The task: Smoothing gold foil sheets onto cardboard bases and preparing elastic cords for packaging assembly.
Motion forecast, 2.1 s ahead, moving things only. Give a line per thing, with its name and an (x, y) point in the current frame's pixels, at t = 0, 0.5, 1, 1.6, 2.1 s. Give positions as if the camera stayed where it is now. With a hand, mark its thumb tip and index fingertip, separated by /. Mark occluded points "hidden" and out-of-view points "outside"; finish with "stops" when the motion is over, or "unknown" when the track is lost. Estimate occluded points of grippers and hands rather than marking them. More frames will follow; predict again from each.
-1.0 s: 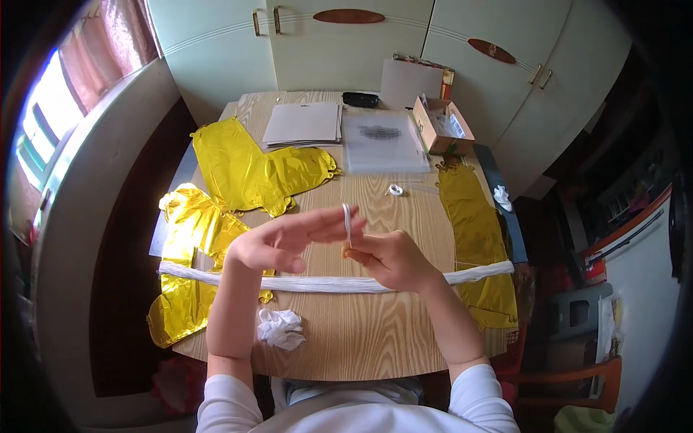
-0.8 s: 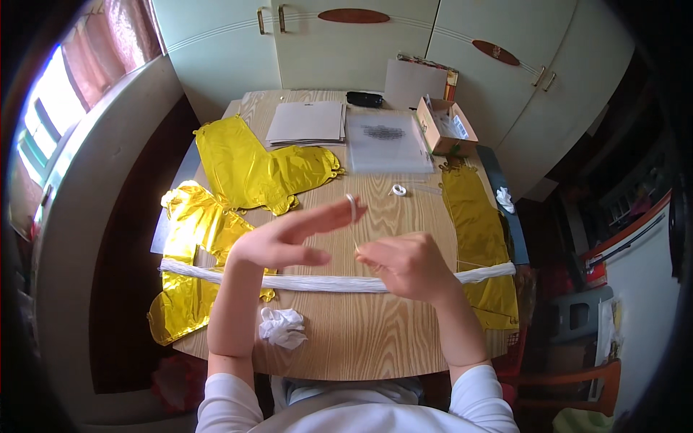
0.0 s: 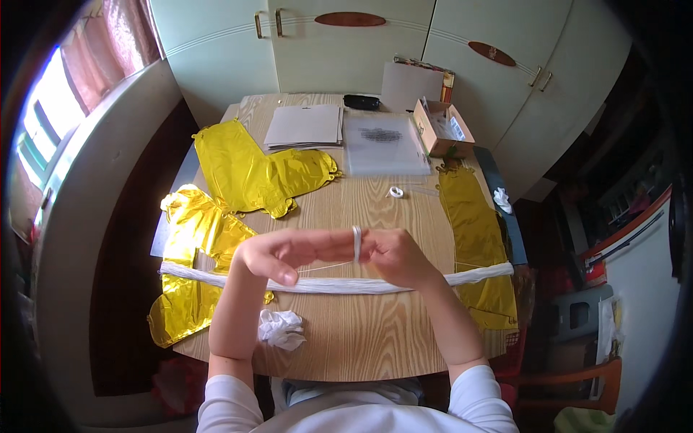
white elastic cord: (357, 244) (355, 245) (348, 231) (346, 227) (351, 232)
left hand: (289, 287)/(358, 230) (290, 292)/(360, 228) (295, 289)/(352, 218) (297, 283)/(350, 214) (299, 291)/(354, 223)
right hand: (353, 251)/(354, 249) (357, 249)/(356, 245) (348, 264)/(351, 262) (342, 282)/(348, 278) (342, 274)/(350, 273)

